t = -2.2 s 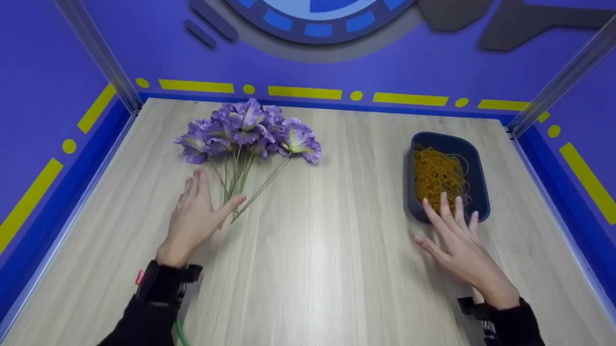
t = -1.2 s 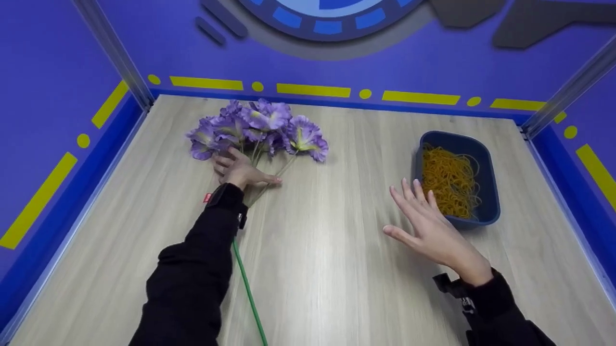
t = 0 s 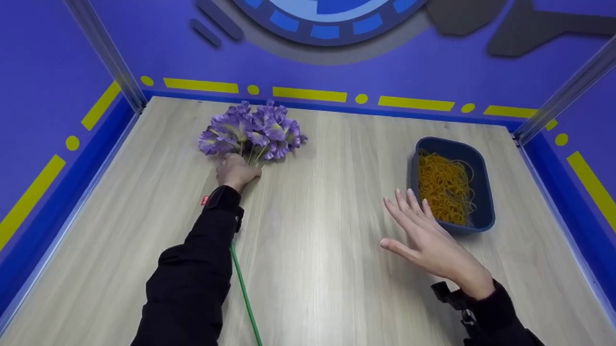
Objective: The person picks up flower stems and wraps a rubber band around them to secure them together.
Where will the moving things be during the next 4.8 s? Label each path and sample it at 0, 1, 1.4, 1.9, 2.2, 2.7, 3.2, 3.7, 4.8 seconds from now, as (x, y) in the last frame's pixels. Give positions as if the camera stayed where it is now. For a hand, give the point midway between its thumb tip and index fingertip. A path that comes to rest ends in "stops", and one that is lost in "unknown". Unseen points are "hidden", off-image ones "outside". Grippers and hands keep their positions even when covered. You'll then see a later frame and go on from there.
bunch of purple flowers: (251, 145) (248, 139) (237, 121) (249, 130) (259, 150) (276, 161) (261, 159) (253, 162) (238, 171)
left hand: (250, 171) (250, 165) (258, 148) (284, 144) (297, 161) (316, 180) (297, 169) (284, 173) (272, 174)
right hand: (387, 224) (375, 232) (370, 236) (361, 218) (334, 219) (335, 233) (330, 232) (330, 236) (339, 227)

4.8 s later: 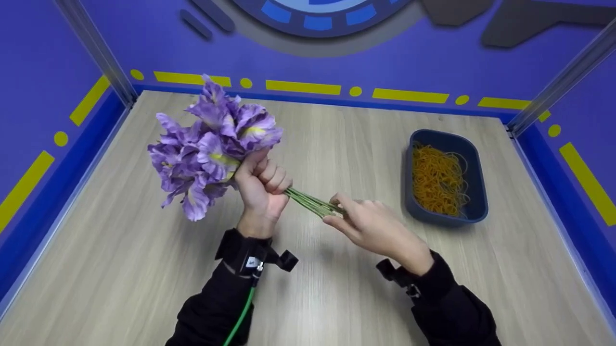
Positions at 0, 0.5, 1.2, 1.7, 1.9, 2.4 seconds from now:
bunch of purple flowers: (229, 164) (219, 163) (218, 165) stops
left hand: (265, 167) (255, 165) (253, 166) stops
right hand: (333, 220) (396, 181) (448, 179) (436, 189) (433, 192) (436, 188)

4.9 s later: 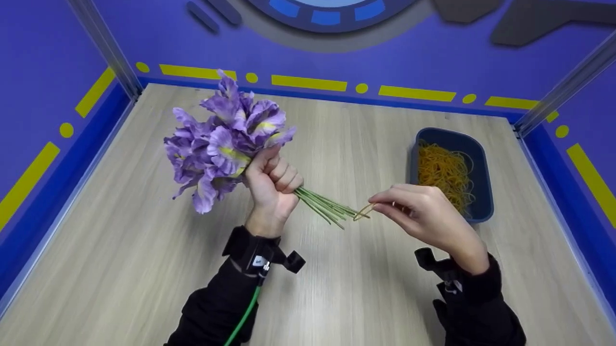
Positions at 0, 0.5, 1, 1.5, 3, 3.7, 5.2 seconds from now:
bunch of purple flowers: (241, 159) (252, 159) (256, 159) (270, 163) (253, 169) (248, 164) (273, 164)
yellow rubber band: (363, 212) (359, 213) (355, 211) (352, 212) (327, 215) (327, 215) (347, 209)
left hand: (276, 163) (285, 167) (289, 168) (302, 175) (284, 173) (286, 176) (305, 177)
right hand: (377, 212) (371, 212) (368, 208) (357, 207) (324, 229) (329, 232) (349, 200)

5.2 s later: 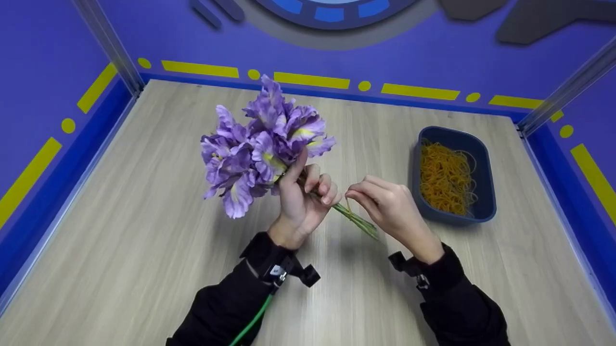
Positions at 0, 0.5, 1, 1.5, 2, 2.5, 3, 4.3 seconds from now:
bunch of purple flowers: (275, 161) (259, 169) (236, 169) (248, 166) (271, 169) (236, 169) (217, 173) (219, 172)
yellow rubber band: (348, 208) (345, 205) (321, 196) (335, 208) (350, 222) (328, 207) (318, 203) (318, 203)
left hand: (307, 175) (289, 173) (264, 168) (286, 172) (304, 180) (270, 171) (260, 173) (252, 172)
right hand: (351, 199) (344, 204) (317, 224) (341, 227) (345, 205) (312, 229) (320, 236) (313, 233)

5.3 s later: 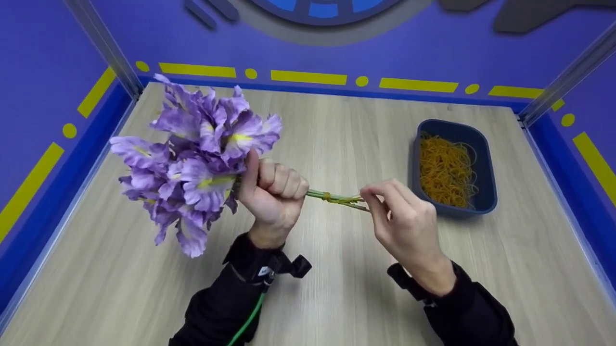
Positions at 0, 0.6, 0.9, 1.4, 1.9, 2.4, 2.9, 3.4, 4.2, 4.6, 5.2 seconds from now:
bunch of purple flowers: (218, 175) (210, 174) (215, 170) (222, 165) (245, 160) (254, 168) (242, 165) (247, 166) (264, 153) (273, 146) (288, 138)
yellow rubber band: (332, 198) (327, 196) (327, 196) (327, 199) (335, 216) (344, 223) (339, 213) (341, 216) (340, 217) (342, 215) (346, 209)
left hand: (262, 174) (250, 170) (252, 167) (255, 164) (276, 170) (283, 176) (276, 172) (283, 173) (305, 171) (318, 170) (326, 158)
right hand: (366, 199) (368, 204) (372, 203) (368, 203) (353, 220) (355, 221) (362, 205) (345, 224) (343, 231) (346, 228) (345, 214)

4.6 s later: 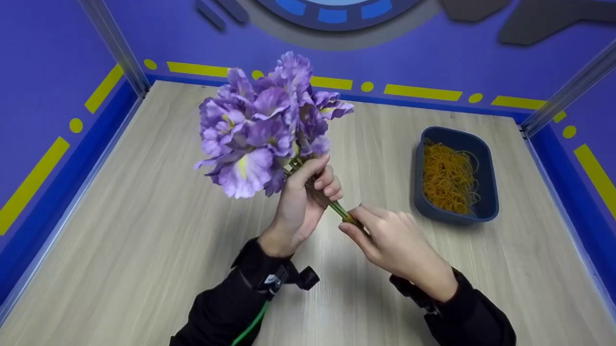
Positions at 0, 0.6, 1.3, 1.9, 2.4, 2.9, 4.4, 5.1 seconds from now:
bunch of purple flowers: (281, 147) (295, 140) (330, 129) (356, 124) (361, 126) (359, 128) (351, 136) (339, 154)
left hand: (325, 172) (333, 161) (347, 165) (353, 169) (355, 173) (351, 171) (346, 178) (338, 189)
right hand: (350, 231) (350, 217) (348, 221) (351, 219) (352, 219) (351, 219) (346, 215) (343, 224)

